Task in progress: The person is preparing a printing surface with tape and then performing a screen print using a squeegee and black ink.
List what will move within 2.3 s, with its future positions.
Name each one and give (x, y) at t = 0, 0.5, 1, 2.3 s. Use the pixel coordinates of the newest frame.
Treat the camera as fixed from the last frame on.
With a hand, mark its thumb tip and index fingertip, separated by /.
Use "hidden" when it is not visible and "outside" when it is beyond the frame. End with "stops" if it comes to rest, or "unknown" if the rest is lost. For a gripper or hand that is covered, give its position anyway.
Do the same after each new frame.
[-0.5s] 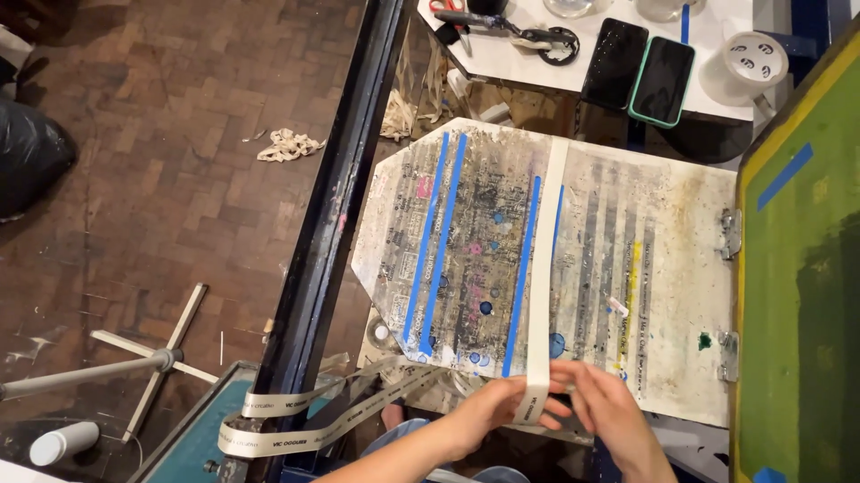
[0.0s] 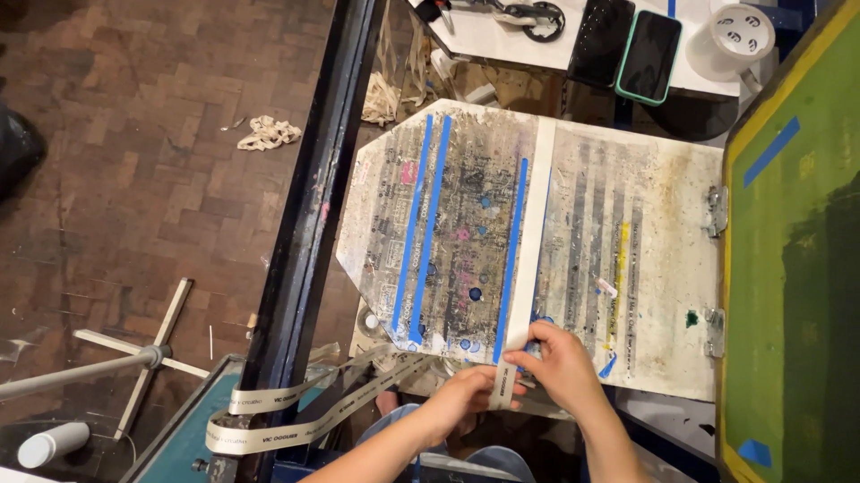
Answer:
left hand: (491, 381)/(520, 378) (492, 385)/(519, 379) (492, 386)/(510, 376) (554, 162)/(548, 104)
right hand: (504, 354)/(511, 354) (504, 358)/(519, 362) (501, 358)/(515, 358) (512, 355)/(525, 303)

